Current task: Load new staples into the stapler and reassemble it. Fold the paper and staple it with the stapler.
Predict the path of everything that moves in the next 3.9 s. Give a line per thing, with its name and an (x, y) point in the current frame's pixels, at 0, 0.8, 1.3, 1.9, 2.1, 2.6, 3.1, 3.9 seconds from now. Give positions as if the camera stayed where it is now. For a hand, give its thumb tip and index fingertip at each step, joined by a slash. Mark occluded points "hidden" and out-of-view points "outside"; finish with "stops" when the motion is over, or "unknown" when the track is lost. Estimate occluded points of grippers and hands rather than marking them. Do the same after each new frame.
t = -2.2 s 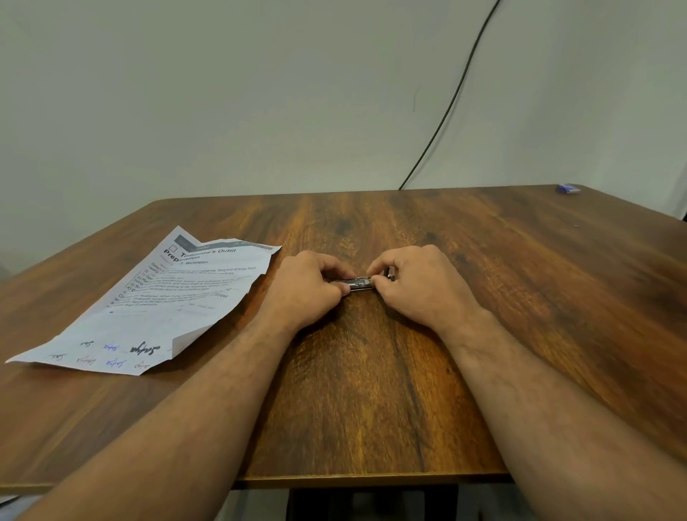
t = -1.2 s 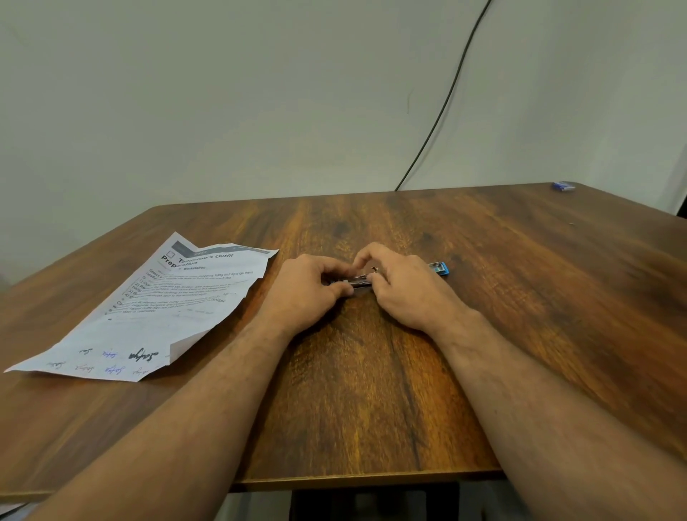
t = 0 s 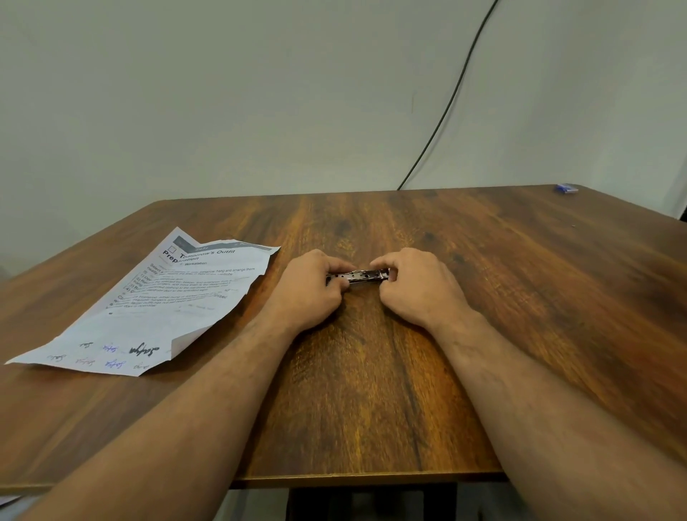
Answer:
small blue and metal stapler: (367, 276) (367, 252) (348, 262) (366, 257) (366, 256) (379, 245) (383, 246) (375, 279)
left hand: (345, 274)/(357, 264) (317, 250)/(332, 247) (344, 260)/(322, 228) (302, 230)/(319, 235) (304, 233)/(322, 239) (307, 257)/(324, 243) (310, 264)/(327, 244) (284, 277)/(273, 262)
right hand: (390, 283)/(370, 264) (384, 243)/(420, 205) (355, 263)/(351, 225) (349, 269)/(359, 239) (340, 259)/(356, 241) (355, 241)/(370, 245) (358, 241)/(370, 242) (364, 282)/(364, 259)

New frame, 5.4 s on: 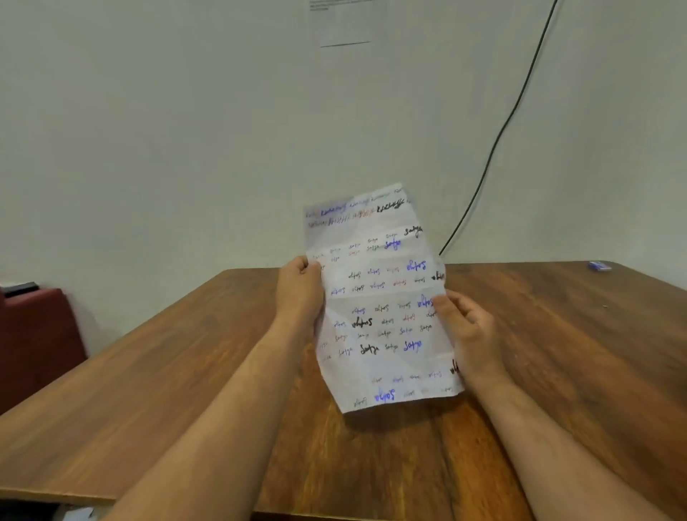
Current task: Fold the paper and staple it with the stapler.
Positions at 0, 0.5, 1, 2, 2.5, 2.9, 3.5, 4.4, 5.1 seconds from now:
printed paper sheet with handwriting: (379, 298) (372, 352) (382, 343) (382, 376) (378, 370) (378, 372) (382, 370) (387, 394) (383, 379)
left hand: (315, 269)/(328, 275) (320, 322)/(323, 320) (345, 343)/(342, 324) (342, 336)/(347, 331) (333, 344)/(336, 320) (332, 352)/(334, 321) (336, 347)/(332, 321) (385, 339)/(379, 349) (362, 316)/(360, 323)
right hand: (434, 297)/(429, 293) (410, 330)/(406, 329) (417, 333)/(412, 323) (421, 344)/(418, 315) (415, 359)/(405, 343) (408, 340)/(403, 334) (419, 323)/(412, 333) (412, 324)/(403, 341) (412, 333)/(407, 333)

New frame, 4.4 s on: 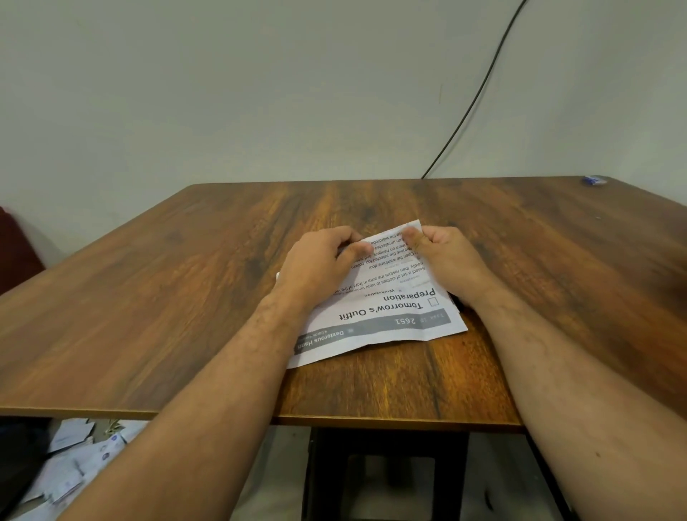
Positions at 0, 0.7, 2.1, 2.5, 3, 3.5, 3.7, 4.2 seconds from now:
printed paper sheet with handwriting: (374, 294) (370, 279) (370, 250) (370, 260) (370, 274) (372, 286) (367, 297) (367, 310)
left hand: (371, 244)/(364, 256) (346, 219)/(344, 229) (318, 239)/(317, 229) (324, 252)/(324, 245) (321, 252)/(321, 241) (332, 259)/(343, 265) (335, 260)/(352, 271) (348, 268)/(358, 282)
right hand: (402, 228)/(390, 247) (401, 238)/(394, 239) (414, 248)/(412, 227) (419, 252)/(417, 229) (416, 254)/(421, 224) (420, 264)/(417, 235) (417, 269)/(408, 239) (413, 277)/(394, 250)

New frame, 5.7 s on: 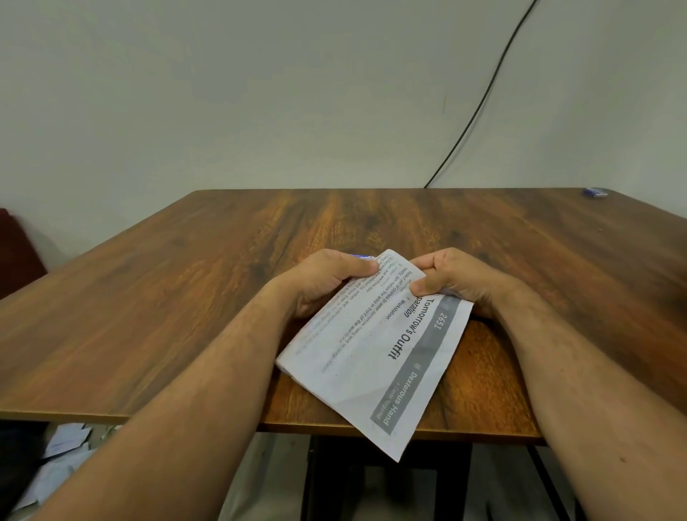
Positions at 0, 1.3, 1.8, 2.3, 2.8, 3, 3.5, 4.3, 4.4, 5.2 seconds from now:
small blue and metal stapler: (403, 278) (403, 278) (403, 278) (403, 278) (403, 278) (403, 278) (403, 278) (403, 278) (405, 273) (376, 260)
printed paper sheet with handwriting: (379, 344) (378, 351) (382, 310) (385, 281) (390, 269) (391, 263) (372, 241) (366, 228) (369, 228) (362, 238)
left hand: (375, 273)/(383, 285) (387, 279)/(387, 291) (374, 275)/(380, 285) (338, 255)/(333, 249) (346, 260)/(353, 255) (347, 256)/(357, 251) (331, 250)/(307, 217) (321, 240)/(329, 233) (320, 238)/(329, 234) (339, 255)/(345, 233)
right hand: (412, 298)/(392, 283) (389, 263)/(388, 268) (414, 260)/(411, 265) (428, 245)/(427, 255) (436, 240)/(430, 249) (444, 237)/(438, 246) (429, 249)/(426, 245) (398, 267)/(410, 253) (388, 280)/(401, 266) (368, 280)/(379, 253)

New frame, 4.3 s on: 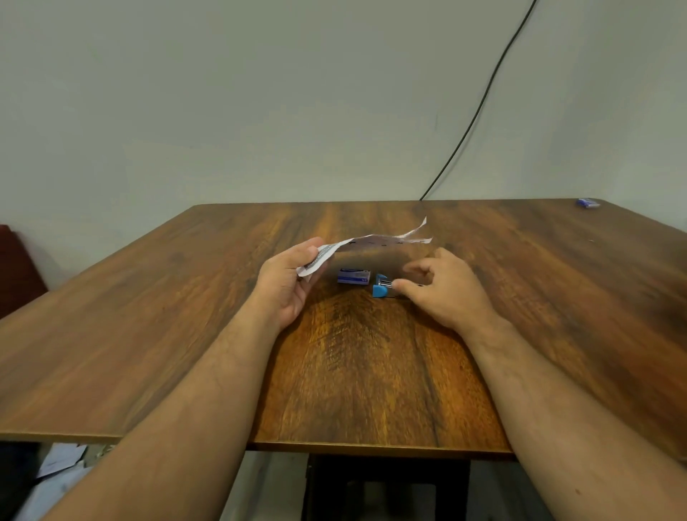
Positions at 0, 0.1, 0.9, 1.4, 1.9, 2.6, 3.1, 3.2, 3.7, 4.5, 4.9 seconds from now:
small blue and metal stapler: (389, 287) (396, 287) (368, 276) (358, 269) (352, 280) (366, 284) (368, 292) (369, 292) (367, 292) (380, 285) (382, 287)
printed paper sheet with handwriting: (360, 243) (363, 242) (356, 253) (354, 245) (353, 250) (367, 255) (373, 258) (374, 258) (372, 259) (358, 247) (359, 244)
left hand: (315, 255)/(324, 248) (315, 253)/(324, 249) (333, 270)/(339, 248) (328, 270)/(340, 257) (330, 267)/(326, 247) (345, 270)/(323, 241) (341, 265)/(326, 245) (340, 262)/(330, 245) (337, 266)/(345, 255) (342, 268)/(339, 253) (345, 269)/(340, 252)
right hand: (392, 281)/(404, 266) (382, 293)/(395, 279) (362, 294)/(372, 267) (341, 276)/(353, 257) (346, 257)/(367, 261) (345, 255)/(346, 267) (344, 264)/(347, 272) (344, 264)/(347, 273) (344, 265)/(345, 278) (359, 250)/(362, 259) (365, 251)/(367, 259)

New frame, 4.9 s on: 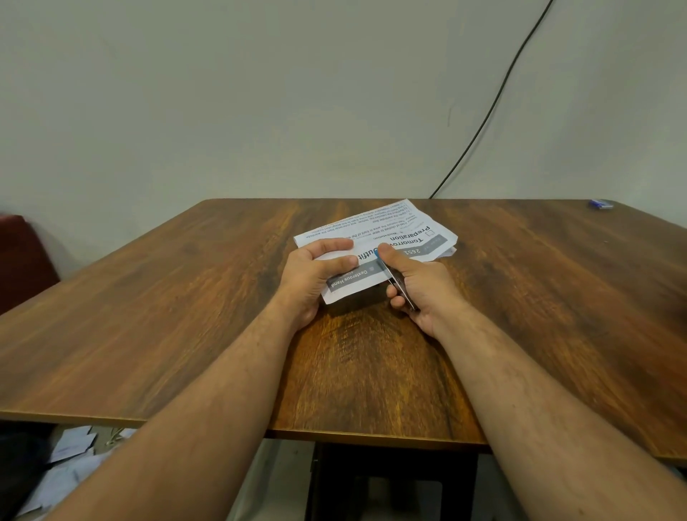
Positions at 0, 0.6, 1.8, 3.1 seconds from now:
small blue and metal stapler: (396, 283) (395, 280) (435, 268) (406, 258)
printed paper sheet with handwriting: (372, 240) (375, 241) (375, 241) (267, 300)
left hand: (358, 265)/(353, 248) (358, 267)/(356, 249) (354, 269)/(353, 246) (346, 280)/(331, 256)
right hand: (378, 247)/(380, 255) (379, 251)/(384, 254) (425, 239)/(422, 258) (400, 258)/(399, 254)

